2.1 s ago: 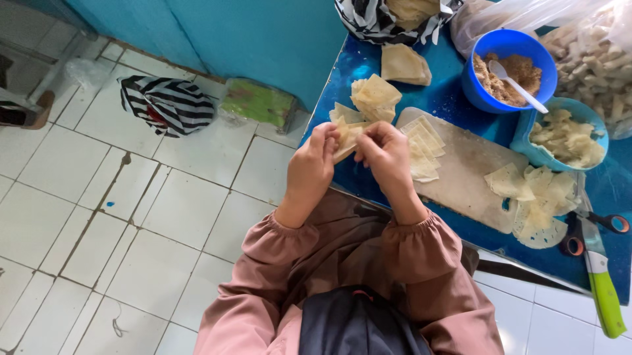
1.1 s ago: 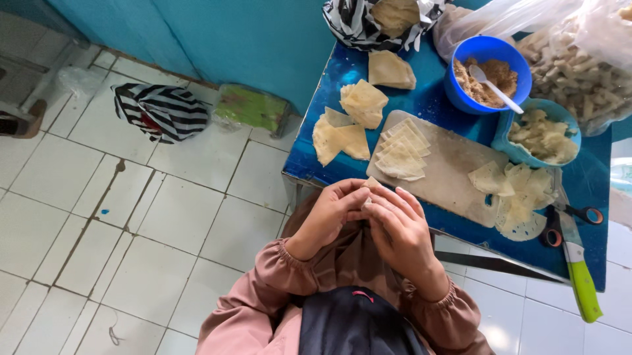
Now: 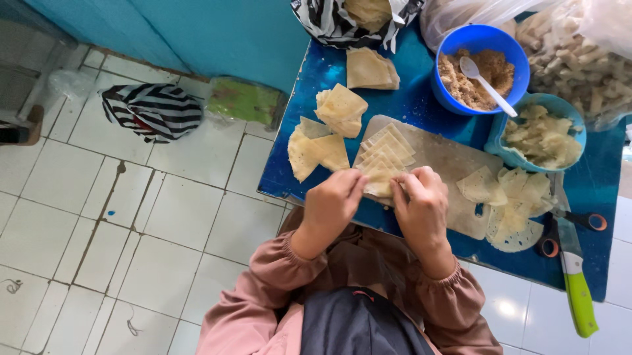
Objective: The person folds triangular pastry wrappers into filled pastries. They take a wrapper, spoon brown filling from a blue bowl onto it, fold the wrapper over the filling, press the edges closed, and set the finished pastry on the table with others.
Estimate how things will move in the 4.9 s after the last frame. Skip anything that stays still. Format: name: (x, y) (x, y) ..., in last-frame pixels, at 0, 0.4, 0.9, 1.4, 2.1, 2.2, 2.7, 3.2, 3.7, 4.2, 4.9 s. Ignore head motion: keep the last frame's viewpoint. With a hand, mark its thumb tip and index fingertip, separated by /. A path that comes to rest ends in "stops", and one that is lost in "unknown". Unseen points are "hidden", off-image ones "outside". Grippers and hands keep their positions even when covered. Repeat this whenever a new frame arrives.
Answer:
triangular pastry wrapper: (379, 183) (374, 144) stops
triangular pastry wrapper: (304, 155) (314, 131) (318, 138) (394, 118) (430, 140) (434, 141) (439, 149) (459, 142) (439, 148) stops
torn wrapper scrap: hidden hidden hidden hidden hidden (477, 136) (479, 151) (477, 177) (439, 159) (441, 158) hidden
left hand: (366, 177)/(362, 176) (284, 132)/(284, 123) (314, 135)/(312, 128) (306, 113)/(306, 107) (313, 102)/(312, 91) (327, 104)/(328, 92) (432, 136)/(433, 129) (446, 140)/(457, 118) (429, 161)/(424, 159) (427, 156)/(420, 146) (421, 152)/(419, 147)
right hand: (395, 181)/(399, 179) (312, 144)/(321, 138) (327, 139)/(326, 139) (416, 120)/(410, 112) (452, 162)/(442, 143) (474, 159)/(466, 138) (485, 152)/(491, 146) (485, 167)/(480, 164) (446, 158)/(454, 142) (466, 159)/(462, 152) (482, 134)/(488, 129)

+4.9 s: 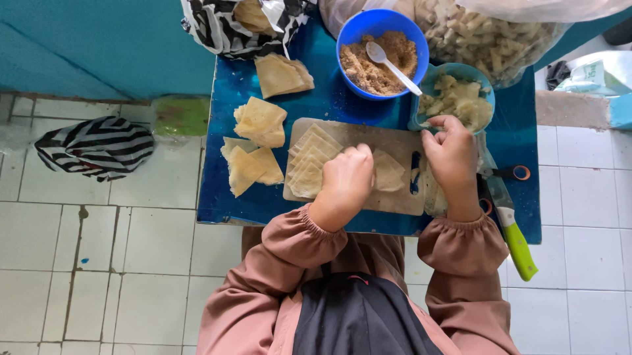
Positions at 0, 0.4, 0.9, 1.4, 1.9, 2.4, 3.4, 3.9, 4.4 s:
white plastic spoon: (392, 68) (392, 68) (392, 68) (392, 68) (403, 68) (406, 51) (389, 189) (395, 72) (380, 73)
triangular pastry wrapper: (388, 172) (388, 172) (388, 172) (388, 172) (388, 172) (388, 172) (388, 172) (371, 170) (366, 169)
left hand: (366, 163)/(363, 159) (364, 162)/(360, 156) (359, 170)/(348, 163) (353, 170)/(348, 162) (353, 173)/(351, 166) (352, 171)/(348, 166) (356, 168)/(351, 164) (361, 172)/(359, 168) (364, 174)/(356, 170)
right hand: (423, 132)/(428, 125) (410, 152)/(406, 138) (400, 172)/(373, 148) (429, 155)/(420, 136) (416, 68)/(420, 65) (423, 34)/(411, 40) (401, 212)/(393, 198) (404, 80)/(410, 69) (379, 173)/(386, 172)

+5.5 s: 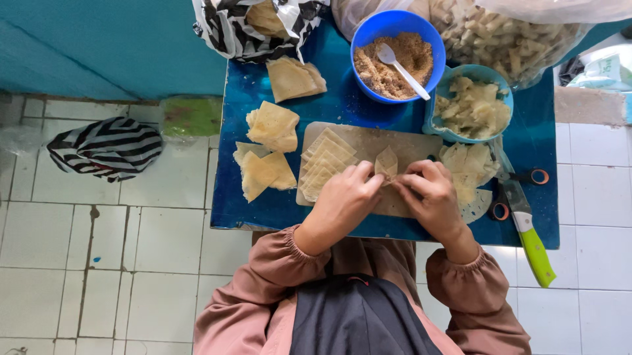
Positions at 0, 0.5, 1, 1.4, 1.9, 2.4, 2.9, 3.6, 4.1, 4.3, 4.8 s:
triangular pastry wrapper: (386, 167) (389, 164) (389, 167) (390, 167) (388, 167) (386, 169) (388, 164) (384, 149) (519, 29) outside hidden
left hand: (372, 196)/(379, 179) (376, 180)/(379, 176) (379, 173)/(379, 169) (380, 161)/(381, 155) (374, 187)/(380, 178) (378, 165)/(372, 160) (374, 169)/(376, 165) (362, 161)/(372, 125) (299, 183)/(300, 161) (298, 184)/(297, 168) (306, 176)/(303, 175)
right hand: (397, 187)/(399, 179) (394, 185)/(395, 176) (393, 176)/(399, 171) (391, 181)/(393, 175) (391, 180)/(391, 174) (394, 171)/(402, 166) (394, 167)/(397, 162) (394, 164)/(393, 146) (528, 46)/(541, 34) outside (354, 211)/(340, 195)

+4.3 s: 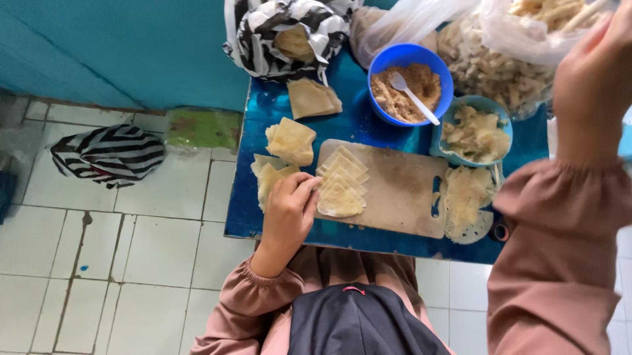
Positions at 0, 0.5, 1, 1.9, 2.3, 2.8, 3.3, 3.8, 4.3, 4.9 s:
small pale lump of paste: hidden hidden hidden (416, 165) (334, 188) (333, 191) (332, 172) (335, 158) (356, 132) (339, 140)
left hand: (317, 194)/(318, 179) (324, 188)/(321, 186) (313, 192)/(313, 184) (304, 197)/(302, 189) (321, 202)/(319, 196) (321, 201)/(318, 186) (320, 198)/(323, 171) (323, 186)/(327, 164) (330, 182)/(326, 159) (328, 182)/(324, 159)
right hand: (598, 33)/(601, 20) (368, 223)/(355, 207) (454, 176)/(467, 159) (421, 188)/(423, 163) (369, 210)/(337, 185) (379, 198)/(335, 189) (372, 178)/(331, 167) (368, 168)/(334, 153) (381, 158)/(352, 132) (371, 159)/(338, 138)

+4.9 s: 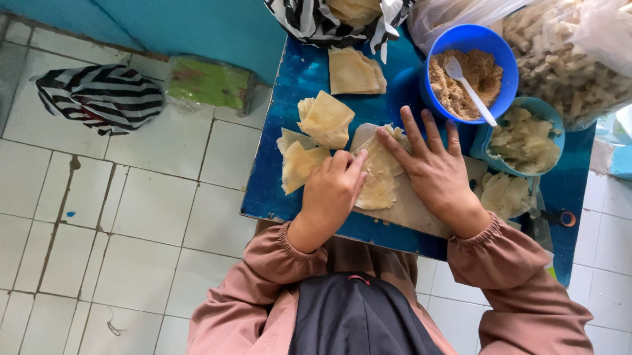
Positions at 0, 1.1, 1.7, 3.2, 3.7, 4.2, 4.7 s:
white plastic spoon: (470, 91) (470, 91) (470, 91) (470, 91) (491, 88) (500, 84) (489, 182)
left hand: (364, 176)/(365, 151) (363, 177)/(364, 153) (363, 176)/(365, 155) (422, 195)/(418, 188) (425, 199)/(429, 190) (422, 201)/(426, 192) (413, 197)/(420, 184)
right hand: (413, 156)/(382, 129) (507, 181)/(504, 143) (505, 199)/(506, 165) (490, 136)/(508, 124) (512, 91)/(509, 85) (541, 77)/(517, 80) (533, 188)/(513, 183)

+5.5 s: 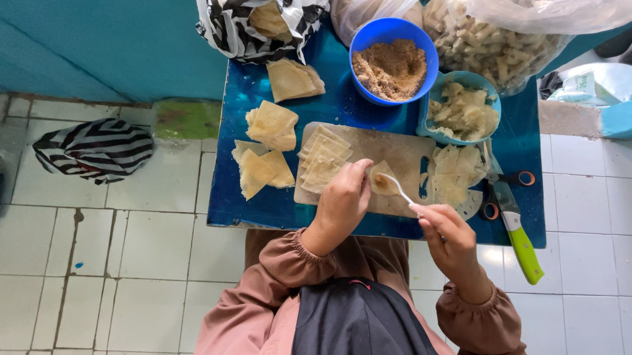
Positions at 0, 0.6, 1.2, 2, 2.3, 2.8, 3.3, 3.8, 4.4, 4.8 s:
white plastic spoon: (405, 196) (424, 69) (404, 77) stops
triangular pastry wrapper: (383, 180) (387, 181) (385, 179) (383, 176) (381, 176) (380, 173) (380, 174) (385, 169) stops
left hand: (367, 178)/(370, 160) (376, 181)/(379, 169) (374, 183)/(377, 169) (373, 186)/(379, 177) (369, 190)/(378, 182) (372, 187)/(377, 168) (368, 193)/(375, 183) (371, 190)/(378, 179) (369, 182)/(372, 175) (369, 178)/(369, 173)
right hand: (422, 218)/(419, 205) (453, 77)/(443, 75) (400, 191)/(409, 186) (397, 188)/(402, 187) (398, 182)/(405, 170) (385, 185)/(394, 168) (390, 197)/(386, 183) (389, 182)/(393, 181) (389, 177)/(389, 172) (385, 176)/(387, 175)

